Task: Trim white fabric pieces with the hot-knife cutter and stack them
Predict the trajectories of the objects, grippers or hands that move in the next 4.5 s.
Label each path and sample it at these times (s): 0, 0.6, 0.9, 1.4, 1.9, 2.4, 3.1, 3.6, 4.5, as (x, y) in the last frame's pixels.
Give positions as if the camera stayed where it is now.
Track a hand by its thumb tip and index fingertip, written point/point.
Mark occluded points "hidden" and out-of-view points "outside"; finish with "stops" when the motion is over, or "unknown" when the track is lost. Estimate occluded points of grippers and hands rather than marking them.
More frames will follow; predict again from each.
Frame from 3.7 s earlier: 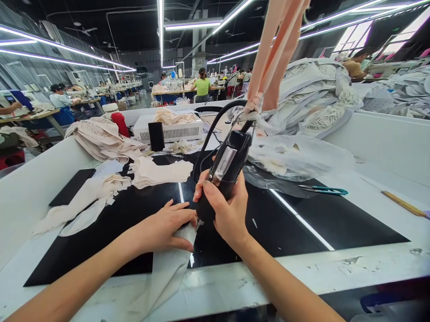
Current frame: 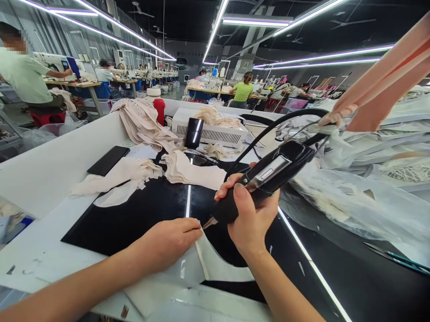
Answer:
black hot-knife cutter: (265, 181) (276, 188) (268, 188) (294, 199) (278, 197) (277, 201) (343, 235) (323, 225) (321, 226)
white fabric piece: (191, 267) (191, 267) (191, 265) (194, 268) (193, 267) (193, 267) (184, 253) stops
left hand: (190, 235)/(201, 237) (190, 236)/(198, 241) (191, 236)/(197, 240) (198, 245)/(204, 250) (192, 250)/(203, 256) (192, 250)/(202, 256) (206, 265)/(210, 274) (203, 272)/(211, 274) (200, 273)/(204, 279)
right hand: (229, 181)/(246, 176) (238, 188)/(255, 183) (236, 188)/(252, 186) (255, 198)/(271, 195) (239, 200)/(259, 197) (243, 202)/(261, 204) (300, 243)/(319, 220) (284, 237)/(295, 225) (279, 236)/(294, 227)

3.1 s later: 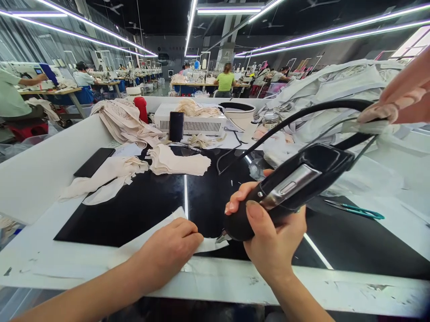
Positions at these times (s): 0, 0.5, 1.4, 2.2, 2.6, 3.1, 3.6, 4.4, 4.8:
black hot-knife cutter: (289, 190) (273, 184) (272, 185) (253, 179) (243, 178) (260, 160) (285, 134) stops
white fabric piece: (175, 234) (175, 234) (175, 236) (173, 235) (172, 234) (186, 247) (164, 229) (179, 155) (176, 157)
left hand: (194, 241)/(199, 248) (192, 247)/(199, 248) (190, 248)/(194, 253) (186, 246)/(197, 248) (189, 245)/(197, 248) (197, 227)/(192, 231) (187, 187)/(189, 189) (173, 148)/(170, 148) (164, 149)/(166, 146)
right hand: (246, 197)/(264, 179) (233, 194)/(247, 186) (230, 195)/(246, 188) (213, 188)/(232, 180) (206, 184)/(223, 179) unknown

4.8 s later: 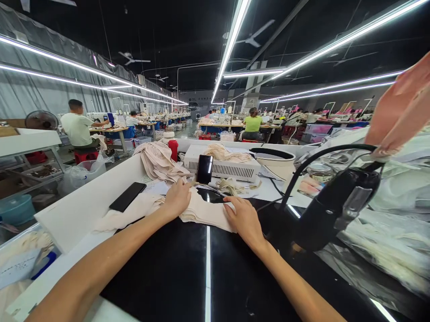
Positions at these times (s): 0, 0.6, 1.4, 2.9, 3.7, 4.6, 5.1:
white fabric piece: (206, 208) (206, 211) (207, 219) stops
white fabric piece: hidden (135, 210) (146, 207) (183, 265) (184, 245) (192, 260) (192, 267)
left hand: (190, 191)/(192, 188) (196, 199)/(197, 192) (152, 191)/(149, 189) (198, 240)/(189, 247) (198, 230)/(196, 238) (214, 313)/(218, 294) (208, 321)/(211, 307)
right hand: (226, 204)/(221, 202) (211, 217)/(206, 214) (196, 247)/(191, 249) (176, 282)/(189, 294) (194, 255)/(203, 273) (241, 257)/(214, 249) (318, 294)/(319, 307)

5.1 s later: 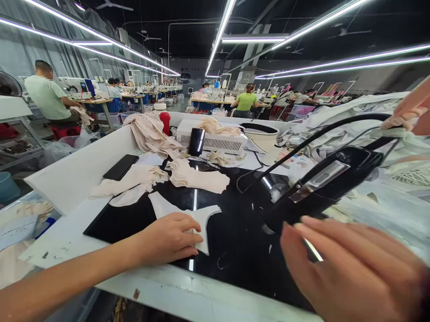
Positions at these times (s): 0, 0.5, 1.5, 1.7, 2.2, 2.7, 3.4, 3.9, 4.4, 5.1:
black hot-knife cutter: (319, 186) (311, 179) (284, 214) (280, 214) (278, 214) (279, 215) (279, 215) (276, 214) stops
left hand: (197, 251)/(199, 243) (201, 265)/(205, 252) (205, 257)/(206, 264) (206, 258)/(207, 264) (207, 256)/(207, 264) (208, 250)/(210, 255) (205, 257)/(211, 259) (206, 264)/(209, 258) stops
right hand: (280, 222)/(280, 226) (266, 190)/(296, 170) (254, 226)/(264, 195) (251, 225)/(261, 197) (247, 223)/(258, 196) (245, 222)/(257, 201) (244, 221)/(252, 212) (244, 221)/(251, 213) (244, 220)/(251, 211) (244, 214)/(253, 209)

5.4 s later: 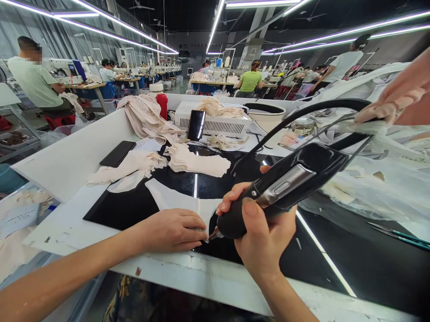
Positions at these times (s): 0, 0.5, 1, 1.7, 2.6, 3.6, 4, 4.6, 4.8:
black hot-knife cutter: (282, 188) (277, 188) (304, 191) (313, 175) (308, 174) (312, 179) (313, 180) stops
white fabric piece: (185, 205) (185, 205) (186, 212) (174, 210) stops
left hand: (204, 244)/(208, 240) (202, 242)/(209, 237) (199, 252)/(203, 247) (228, 230)/(232, 230) (221, 231)/(227, 222) (221, 229)/(226, 224) (217, 220)/(225, 220) (209, 219)/(211, 226) (207, 218)/(210, 226)
right hand: (242, 192)/(253, 188) (241, 194)/(252, 187) (258, 197)/(267, 190) (274, 175)/(285, 179) (269, 176)/(283, 180) (271, 180)/(285, 183) (270, 182)/(284, 184) (273, 183)/(286, 181) (275, 183)/(289, 174)

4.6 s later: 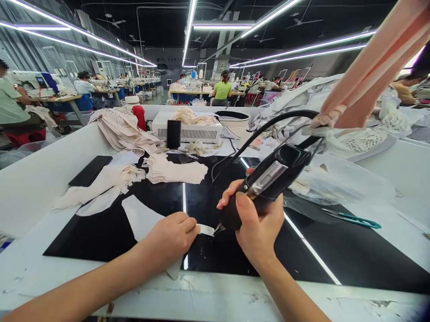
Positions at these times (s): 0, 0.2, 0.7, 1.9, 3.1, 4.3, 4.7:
black hot-knife cutter: (265, 183) (265, 182) (252, 172) (254, 178) (267, 188) (260, 181) (246, 182)
white fabric piece: (153, 224) (152, 223) (153, 223) (153, 224) (156, 224) (164, 220) (164, 220)
left hand: (190, 228)/(193, 235) (188, 228)/(192, 235) (188, 228)/(193, 234) (189, 230)/(198, 232) (168, 242)/(185, 246) (203, 282)/(199, 242) (202, 280)/(200, 243)
right hand: (233, 188)/(246, 184) (234, 188)/(247, 177) (226, 174)/(239, 165) (226, 181)/(238, 170) (231, 193)/(245, 182) (226, 185)/(241, 176) (215, 184)/(229, 181)

